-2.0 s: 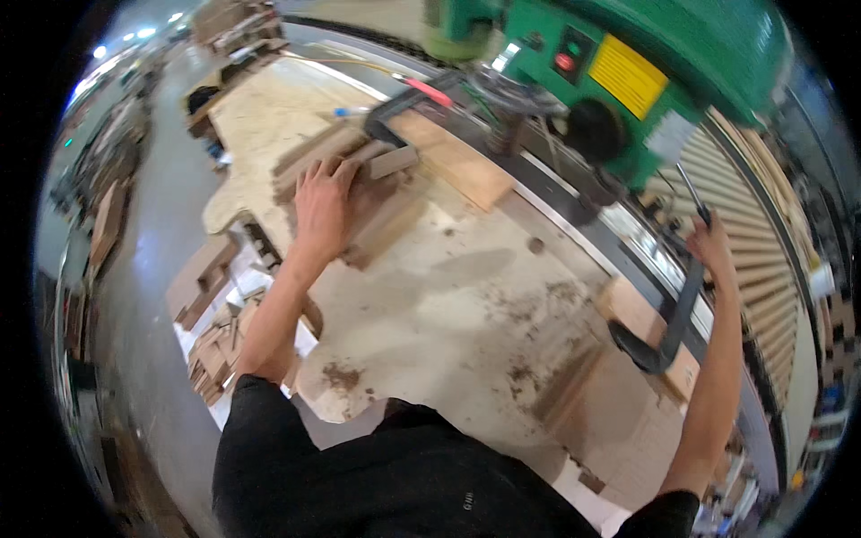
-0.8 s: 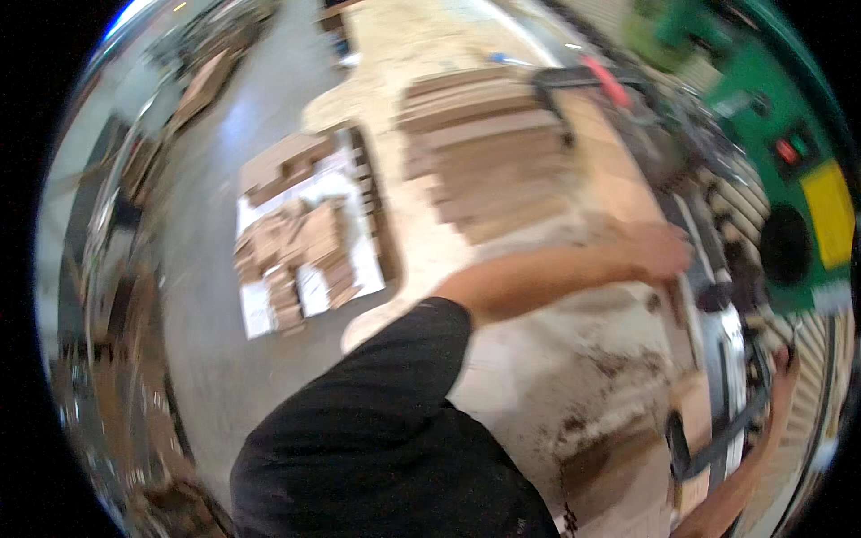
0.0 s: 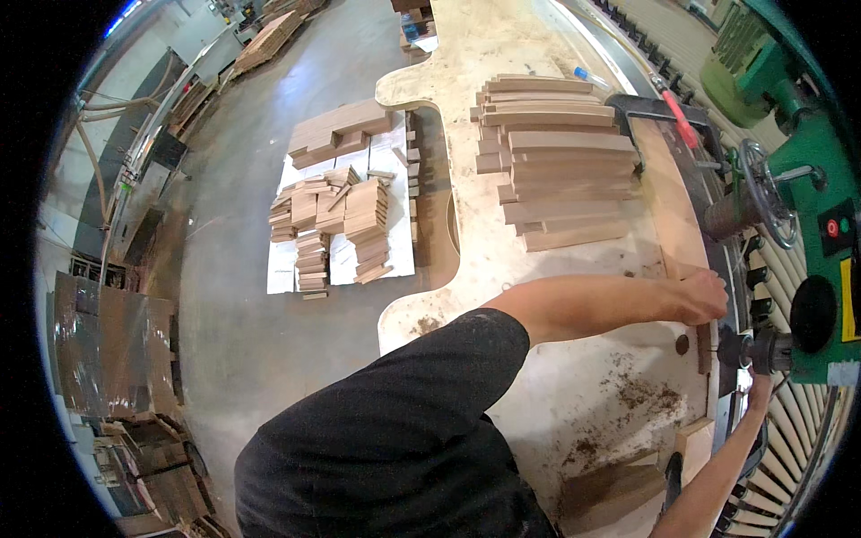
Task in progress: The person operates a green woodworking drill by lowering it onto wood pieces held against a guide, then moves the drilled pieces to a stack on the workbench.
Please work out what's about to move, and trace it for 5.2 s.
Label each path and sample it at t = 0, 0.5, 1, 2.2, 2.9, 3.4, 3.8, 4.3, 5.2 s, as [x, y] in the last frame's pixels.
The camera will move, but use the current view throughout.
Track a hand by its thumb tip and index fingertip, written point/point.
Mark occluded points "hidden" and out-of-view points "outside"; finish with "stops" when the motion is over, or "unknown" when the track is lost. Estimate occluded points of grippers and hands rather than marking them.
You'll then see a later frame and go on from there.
drill feed lever with black grip: [777, 387] [776, 363] [766, 348] [781, 362] [791, 379] [815, 380] [820, 369] [823, 354] [817, 377]
narrow brown wood strip: [704, 332] [700, 323] [694, 322] [696, 365] [701, 365] [693, 361] [640, 425] [606, 462] [607, 468]
left hand: [702, 317]/[705, 313] [696, 311]/[718, 300] [687, 305]/[714, 298] [694, 327]/[731, 306] [694, 336]/[729, 317] [685, 336]/[693, 325] [603, 429]/[608, 414] [586, 463]/[595, 450] [655, 248]/[669, 242]
right hand: [768, 350]/[767, 342] [774, 361]/[773, 359] [763, 340]/[759, 344] [771, 369]/[771, 375] [777, 396]/[777, 402] [808, 412]/[810, 416] [811, 405]/[811, 409] [815, 395]/[815, 396] [809, 412]/[812, 416]

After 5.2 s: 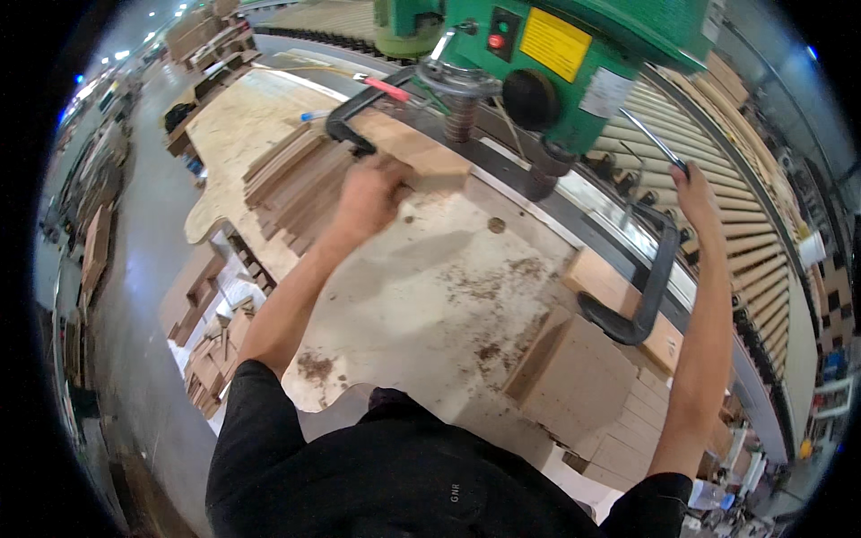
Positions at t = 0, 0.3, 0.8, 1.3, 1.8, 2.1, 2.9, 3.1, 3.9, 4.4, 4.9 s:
drill feed lever with black grip: [655, 141] [653, 144] [635, 153] [596, 164] [640, 153] [647, 146] [591, 167] [582, 165] [643, 140] [643, 138] [650, 149]
narrow brown wood strip: [414, 182] [502, 233] [507, 209] [510, 210] [502, 205] [538, 231] [542, 234] [539, 232] [520, 279] [534, 349] [540, 358]
left hand: [407, 191]/[412, 179] [501, 227]/[511, 220] [495, 205]/[509, 180] [497, 206]/[512, 183] [469, 185]/[490, 161] [496, 200]/[509, 174] [504, 211]/[520, 171] [503, 213]/[517, 172] [491, 296]/[488, 283] [516, 382]/[512, 360] [303, 162]/[301, 142]
right hand: [674, 166]/[687, 166] [674, 171]/[685, 181] [640, 182]/[652, 190] [572, 160]/[581, 160] [649, 186]/[659, 192] [663, 171]/[669, 183] [572, 162]/[582, 162] [569, 161]/[579, 161] [658, 170]/[664, 179] [650, 161]/[655, 172] [662, 174]/[666, 181]

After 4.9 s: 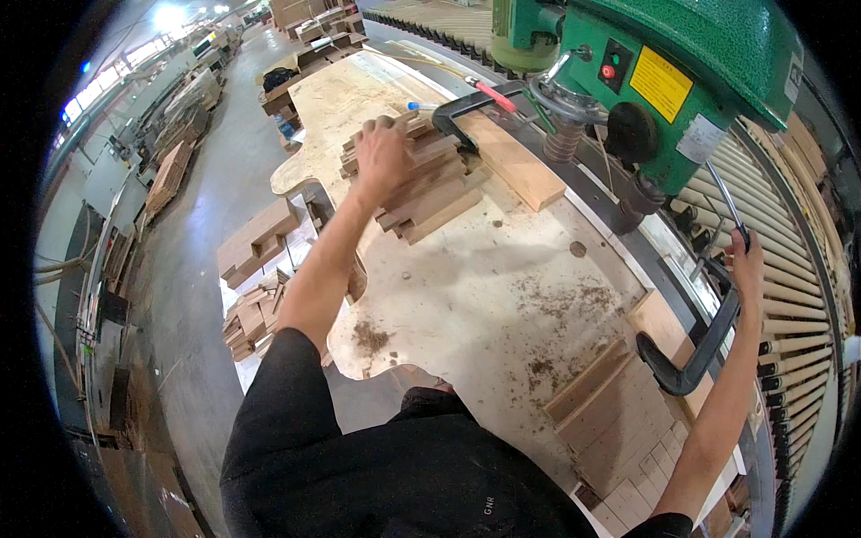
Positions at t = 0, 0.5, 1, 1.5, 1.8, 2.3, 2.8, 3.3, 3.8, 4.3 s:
drill feed lever with black grip: [728, 202] [730, 205] [721, 197] [722, 204] [720, 211] [713, 206] [714, 206] [710, 208] [669, 208] [717, 201]
narrow brown wood strip: [390, 139] [438, 147] [571, 257] [591, 232] [593, 236] [586, 228] [586, 228] [588, 232] [588, 236] [577, 230]
left hand: [406, 143]/[408, 124] [434, 146]/[437, 145] [563, 257]/[573, 247] [582, 232]/[589, 221] [582, 241]/[590, 225] [613, 292]/[635, 290] [566, 269]/[577, 259] [572, 222]/[597, 192] [572, 221]/[599, 192] [551, 208]/[576, 178]
right hand: [735, 228]/[738, 237] [734, 230]/[742, 233] [729, 226]/[732, 239] [726, 231]/[728, 243] [722, 237]/[725, 247] [714, 232]/[715, 244] [714, 233]/[717, 245] [705, 234]/[707, 242] [652, 194]/[667, 199] [725, 234]/[729, 243]

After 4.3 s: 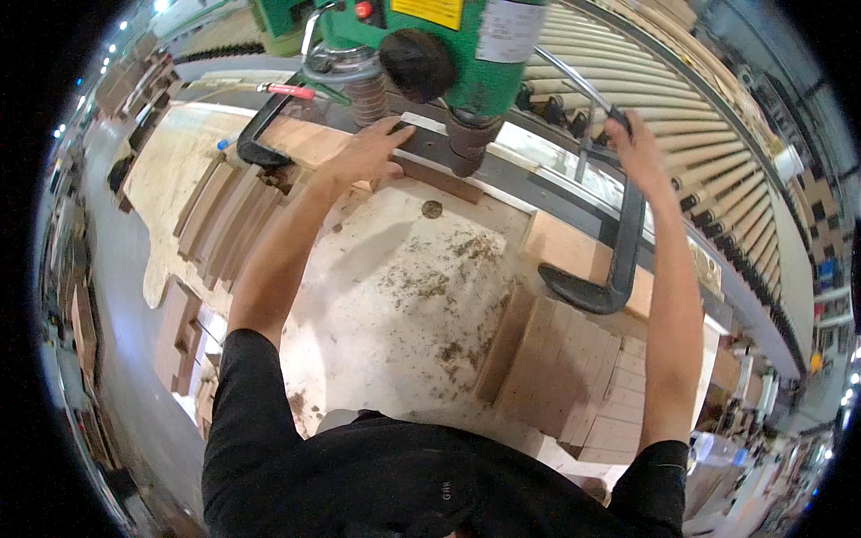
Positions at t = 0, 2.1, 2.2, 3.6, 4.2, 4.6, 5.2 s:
drill feed lever with black grip: [584, 86] [597, 72] [596, 71] [605, 78] [605, 79] [598, 77] [594, 77]
narrow brown wood strip: [436, 180] [470, 252] [477, 262] [507, 346] stops
narrow brown wood strip: hidden hidden hidden [266, 230] [268, 218] [395, 224] [438, 216]
left hand: [397, 173]/[410, 128] [444, 277]/[431, 265] [447, 294]/[433, 283] [286, 241]/[277, 223] [269, 220]/[261, 211] [392, 219]/[398, 214] [432, 207]/[439, 196]
right hand: [607, 119]/[615, 126] [624, 98]/[631, 108] [623, 98]/[631, 108] [627, 102]/[637, 99] [628, 105]/[639, 100] [621, 102]/[629, 109] [618, 107]/[626, 117]

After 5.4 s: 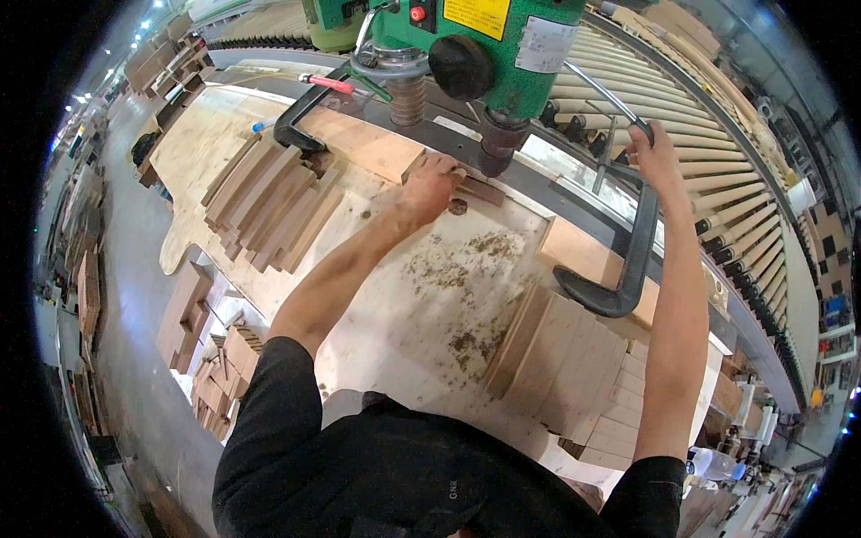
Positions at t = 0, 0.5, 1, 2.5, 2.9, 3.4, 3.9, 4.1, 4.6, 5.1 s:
drill feed lever with black grip: [611, 98] [604, 108] [560, 128] [565, 123] [548, 127] [613, 83] [628, 89] [630, 90] [645, 103] [632, 97]
narrow brown wood strip: [465, 184] [468, 185] [474, 186] [508, 206] [506, 206] [502, 205] [499, 320] [513, 337] [521, 337] [524, 338]
left hand: [453, 187]/[466, 175] [456, 183]/[466, 151] [460, 181]/[471, 151] [471, 192]/[475, 142] [471, 195]/[480, 145] [467, 199]/[467, 184] [477, 351]/[463, 334] [496, 381]/[477, 349] [512, 375]/[502, 336] [498, 405]/[520, 335]
right hand: [632, 127]/[639, 138] [619, 137]/[630, 146] [546, 129]/[559, 128] [554, 134]/[565, 138] [539, 128]/[553, 127] [637, 109]/[652, 115] [634, 106]/[645, 113] [636, 104]/[646, 114] [639, 107]/[651, 112] [640, 109]/[651, 113]

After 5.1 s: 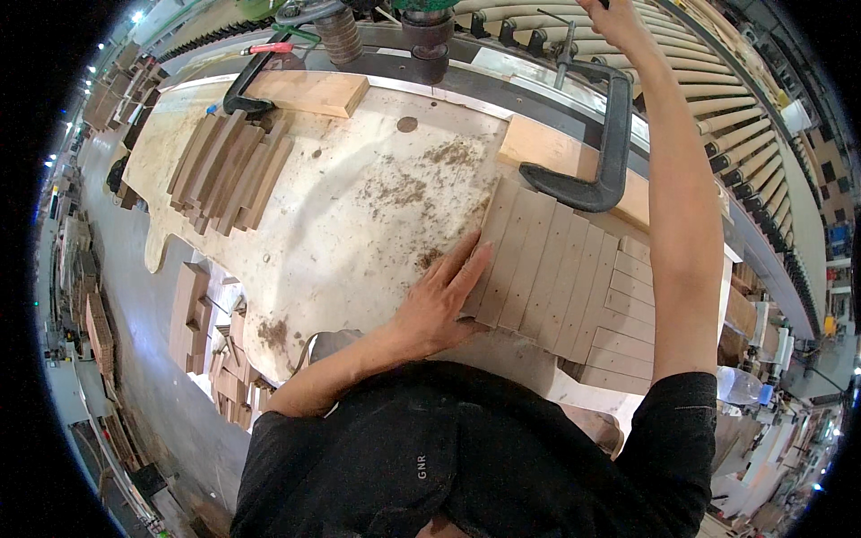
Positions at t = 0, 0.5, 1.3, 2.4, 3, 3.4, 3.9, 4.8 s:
narrow brown wood strip: [490, 246] [496, 254] [440, 205] [468, 236] [476, 246] stops
narrow brown wood strip: hidden hidden hidden hidden [222, 169] [222, 169] [230, 154] [416, 106]
left hand: [479, 329]/[484, 244] [438, 278]/[414, 204] [430, 232]/[419, 213] [482, 259]/[466, 227] [292, 192]/[283, 178] [259, 189]/[253, 173] [230, 169]/[222, 155] [407, 103]/[407, 73]
right hand: outside [583, 5]/[607, 2] outside/[590, 6] outside/[583, 2] [578, 5]/[597, 10] [580, 6]/[597, 10] [593, 14]/[610, 13] [582, 4]/[601, 10]

